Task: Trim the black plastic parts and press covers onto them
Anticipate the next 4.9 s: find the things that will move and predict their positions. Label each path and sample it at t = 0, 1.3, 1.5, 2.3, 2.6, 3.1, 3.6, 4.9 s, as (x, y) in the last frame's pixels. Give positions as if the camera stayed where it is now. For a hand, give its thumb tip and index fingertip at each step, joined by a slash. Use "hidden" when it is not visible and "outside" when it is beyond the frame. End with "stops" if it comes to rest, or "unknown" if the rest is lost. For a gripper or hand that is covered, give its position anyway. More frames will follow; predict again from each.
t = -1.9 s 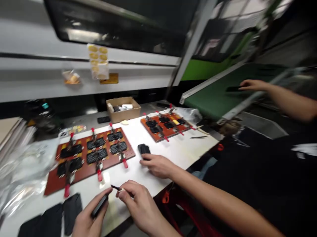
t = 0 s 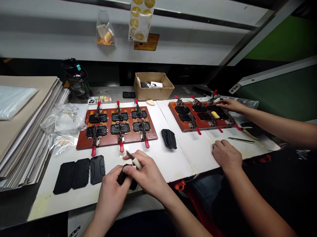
utility knife: (135, 161) (124, 184) (123, 183) (145, 161) (145, 174) (134, 160) (148, 161) (151, 160)
black plastic part: (126, 176) (127, 174) (126, 174) (128, 178) (134, 183) (117, 169) (107, 166) hidden
left hand: (132, 171)/(132, 171) (130, 173)/(134, 163) (129, 174)/(133, 164) (124, 178)/(135, 168) (124, 200)/(140, 191) (100, 189)/(102, 172) (116, 173)/(116, 159) (131, 112)/(130, 110)
right hand: (126, 166)/(125, 161) (126, 185)/(130, 200) (126, 184)/(128, 198) (138, 160)/(136, 163) (137, 174)/(140, 182) (131, 163)/(130, 167) (145, 163)/(143, 159) (144, 112)/(147, 113)

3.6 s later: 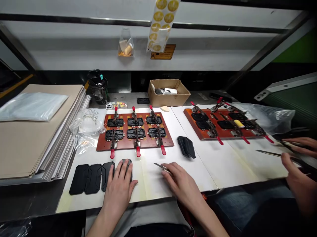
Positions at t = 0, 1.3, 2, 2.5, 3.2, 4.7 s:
left hand: (133, 178)/(132, 163) (148, 118)/(146, 116) (158, 122)/(154, 120) (141, 122)/(136, 115) (139, 125)/(135, 119) unknown
right hand: (163, 170)/(160, 166) (159, 118)/(162, 119) (159, 118)/(162, 119) (162, 116)/(165, 117) unknown

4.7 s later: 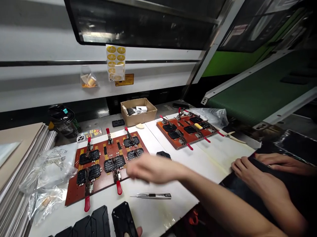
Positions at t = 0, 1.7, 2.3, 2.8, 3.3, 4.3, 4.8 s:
black plastic part: (89, 157) (89, 157) (89, 157) (89, 157) (90, 155) outside (146, 227)
black plastic cover: (163, 155) (112, 147) stops
right hand: (131, 164)/(132, 175) (115, 138)/(120, 137) (106, 129)/(109, 132) unknown

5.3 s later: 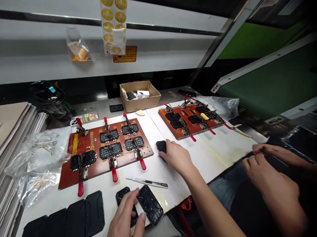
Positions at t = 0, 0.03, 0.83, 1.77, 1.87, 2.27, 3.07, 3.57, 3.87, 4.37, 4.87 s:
black plastic part: (134, 143) (134, 143) (134, 143) (134, 143) (134, 143) (134, 143) (134, 141) (121, 180) (144, 194) (167, 216) (165, 215)
black plastic cover: (162, 146) (163, 146) (81, 139) (83, 141) stops
left hand: (141, 204)/(137, 186) (141, 204)/(137, 186) (77, 144)/(75, 136) (78, 146)/(78, 139) (77, 146)/(77, 139) (130, 147)/(131, 141) (131, 146)/(131, 134) (120, 162)/(115, 152) (134, 175)/(131, 162) (161, 198)/(161, 192) (160, 196)/(163, 189)
right hand: (163, 151)/(167, 144) (163, 151)/(167, 142) (81, 139)/(90, 137) unknown

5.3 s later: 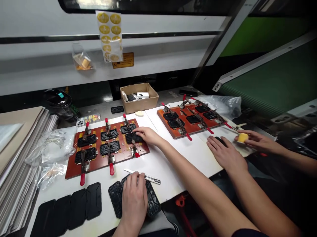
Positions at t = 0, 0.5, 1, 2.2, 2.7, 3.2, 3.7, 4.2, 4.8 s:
utility knife: (145, 177) (145, 177) (145, 177) (145, 177) (141, 165) (159, 162) (133, 211) (118, 233) (120, 227)
black plastic part: (116, 198) (116, 198) (116, 198) (116, 198) (119, 203) outside (106, 219) (100, 222) (100, 222)
black plastic part: (152, 199) (149, 197) (149, 197) (150, 190) (154, 185) stops
left hand: (140, 181)/(143, 174) (127, 145)/(127, 137) (114, 140)/(117, 137) (125, 207)/(119, 185) (121, 205)/(113, 181) (107, 230)/(120, 213) (109, 215)/(114, 196) (105, 217)/(109, 197) (104, 221)/(108, 203)
right hand: (138, 132)/(133, 131) (136, 136)/(135, 137) (136, 158)/(143, 166) (147, 197)/(152, 190) (141, 168)/(143, 165) (158, 164)/(155, 164) (116, 219)/(121, 235) outside (103, 232)/outside

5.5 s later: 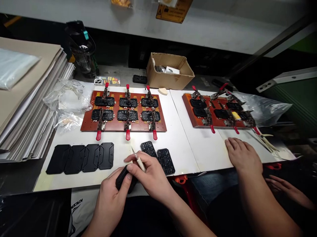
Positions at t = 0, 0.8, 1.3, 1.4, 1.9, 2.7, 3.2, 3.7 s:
utility knife: (140, 163) (147, 162) (125, 179) (124, 179) (144, 163) (155, 163) (149, 157) (147, 162)
black plastic part: (125, 178) (129, 175) (126, 170) (125, 170) (125, 172) (135, 169) (126, 158) (126, 158)
black plastic part: (149, 150) (149, 150) (149, 150) (149, 150) (149, 150) (149, 150) (149, 149) (141, 158)
left hand: (132, 173)/(133, 165) (136, 174)/(140, 171) (130, 170)/(132, 159) (130, 170)/(131, 159) (127, 170)/(130, 159) (121, 179)/(135, 168) (123, 158)/(119, 145) (134, 162)/(134, 152)
right hand: (129, 163)/(128, 162) (140, 165)/(139, 162) (126, 181)/(129, 193) (126, 181)/(128, 193) (143, 168)/(148, 182) (142, 157)/(142, 165) (147, 159)/(150, 150) (141, 168)/(145, 156)

